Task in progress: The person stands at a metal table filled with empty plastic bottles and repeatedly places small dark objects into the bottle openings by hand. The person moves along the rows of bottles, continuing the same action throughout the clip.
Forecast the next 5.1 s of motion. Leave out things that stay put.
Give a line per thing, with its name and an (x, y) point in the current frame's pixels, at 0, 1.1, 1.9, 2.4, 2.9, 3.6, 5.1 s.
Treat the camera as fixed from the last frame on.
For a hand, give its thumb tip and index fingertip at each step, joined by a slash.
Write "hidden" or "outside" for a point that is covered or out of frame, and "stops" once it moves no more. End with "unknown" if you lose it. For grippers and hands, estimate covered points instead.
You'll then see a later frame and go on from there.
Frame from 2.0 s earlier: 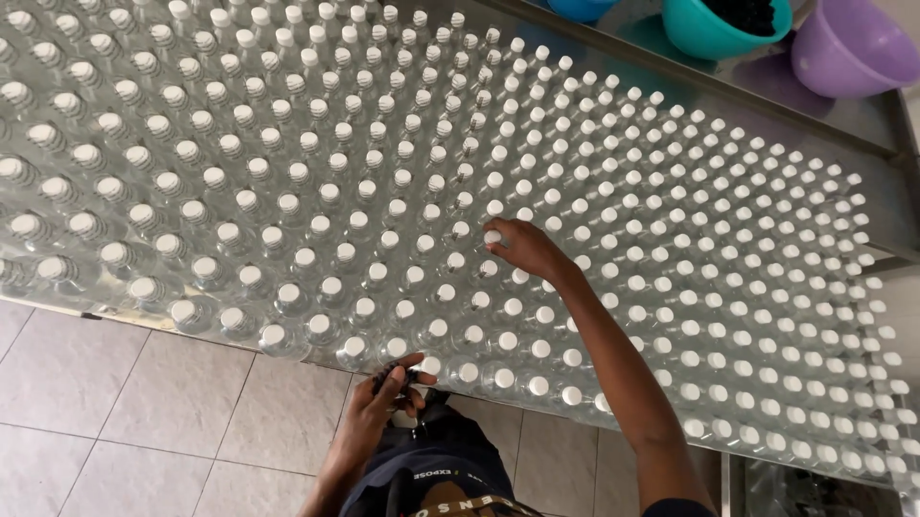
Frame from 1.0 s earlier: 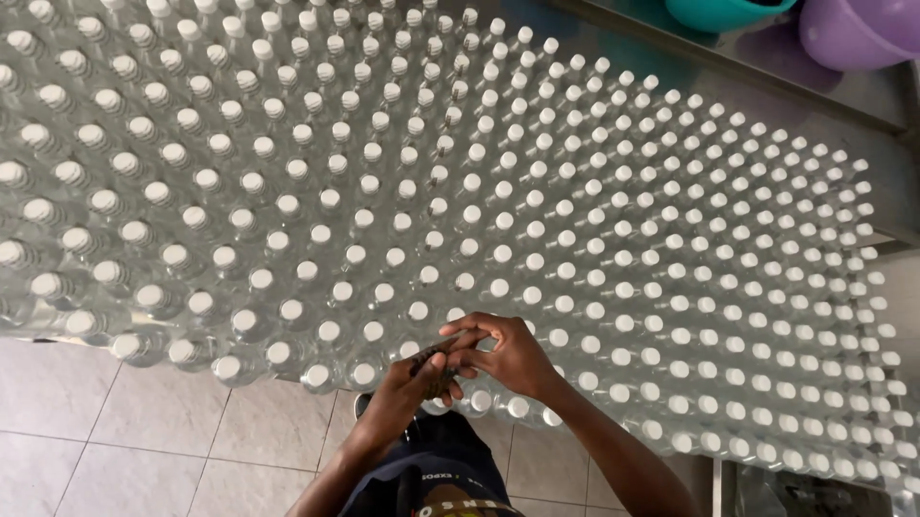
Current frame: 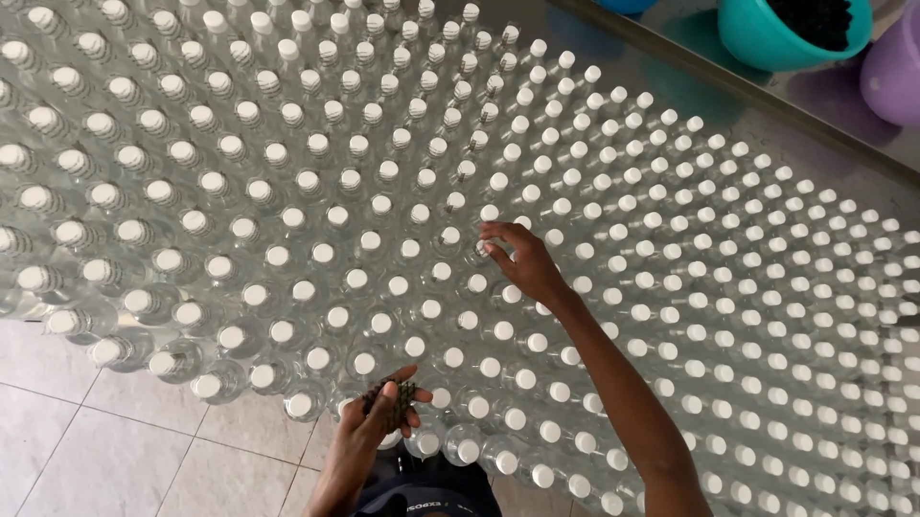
bunch of dark printed cap seals: (392, 401) (435, 350) (418, 360) (410, 366) (424, 343) (451, 340) (413, 361)
clear cap seal with dark print: hidden (457, 326) (496, 198) (489, 214) (492, 216) hidden hidden
clear cap seal with dark print: hidden hidden hidden hidden hidden (471, 318) (501, 184)
left hand: (390, 386)/(414, 369) (439, 341)/(462, 323) (417, 352)/(443, 339) (409, 354)/(433, 342) (422, 333)/(449, 323) (461, 332)/(488, 336) (414, 346)/(433, 333)
right hand: (486, 247)/(481, 239) (459, 345)/(455, 312) (499, 196)/(493, 184) (489, 219)/(496, 216) (494, 224)/(491, 201) (472, 326)/(467, 307) (500, 194)/(492, 163)

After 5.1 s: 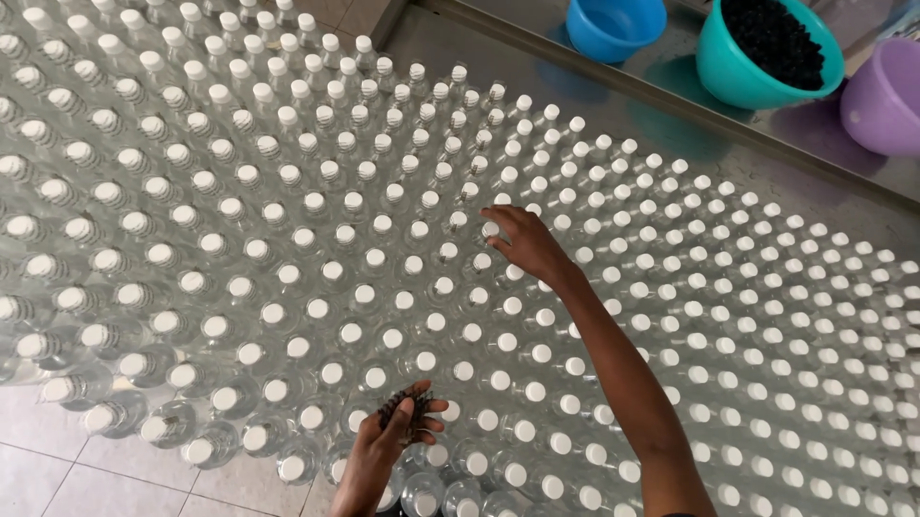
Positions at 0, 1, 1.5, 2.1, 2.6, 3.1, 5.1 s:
bunch of dark printed cap seals: (405, 415) (416, 395) (415, 398) (409, 404) (420, 398) (438, 384) hidden
left hand: (406, 401)/(426, 385) (420, 383)/(437, 367) (420, 387)/(435, 371) (413, 390)/(427, 378) (422, 385)/(439, 372) (444, 366)/(465, 368) unknown
right hand: (490, 241)/(480, 212) (509, 210)/(508, 192) (505, 186)/(505, 178) (511, 194)/(509, 189) (499, 209)/(501, 185) (457, 383)/(456, 368) (505, 184)/(509, 178)

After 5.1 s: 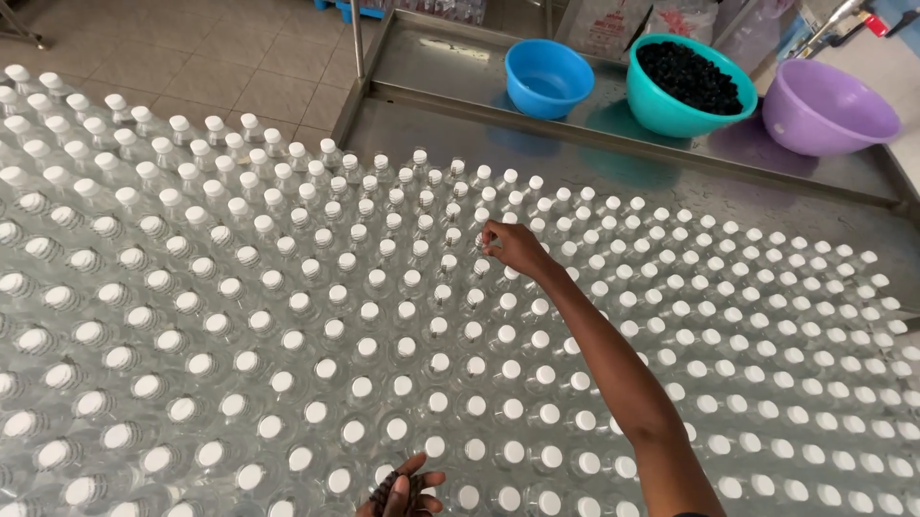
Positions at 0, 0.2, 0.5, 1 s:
bunch of dark printed cap seals: hidden (401, 489) (405, 489) (416, 428)
right hand: (484, 251)/(486, 245) (485, 255)/(486, 242) (486, 243)/(486, 237) (447, 389)/(445, 366)

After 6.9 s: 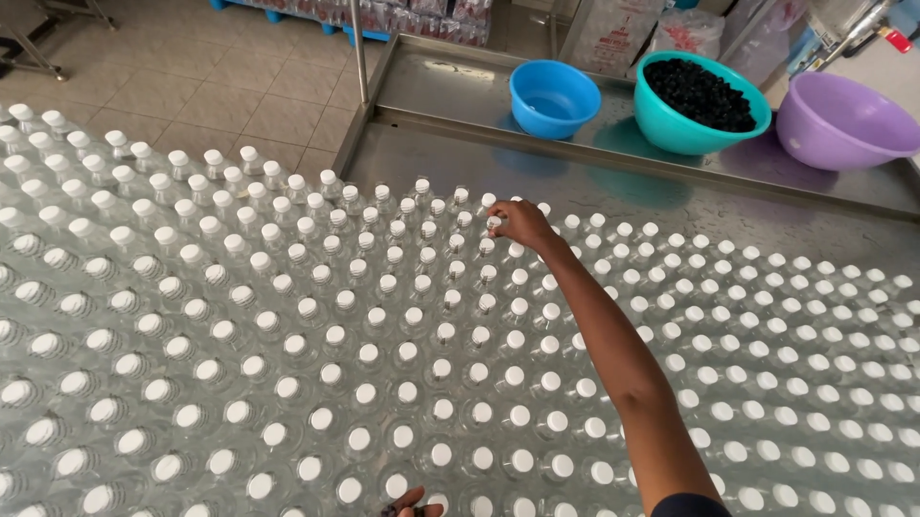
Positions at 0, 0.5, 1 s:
right hand: (491, 236)/(488, 217) (492, 235)/(483, 215) (456, 310)/(447, 296)

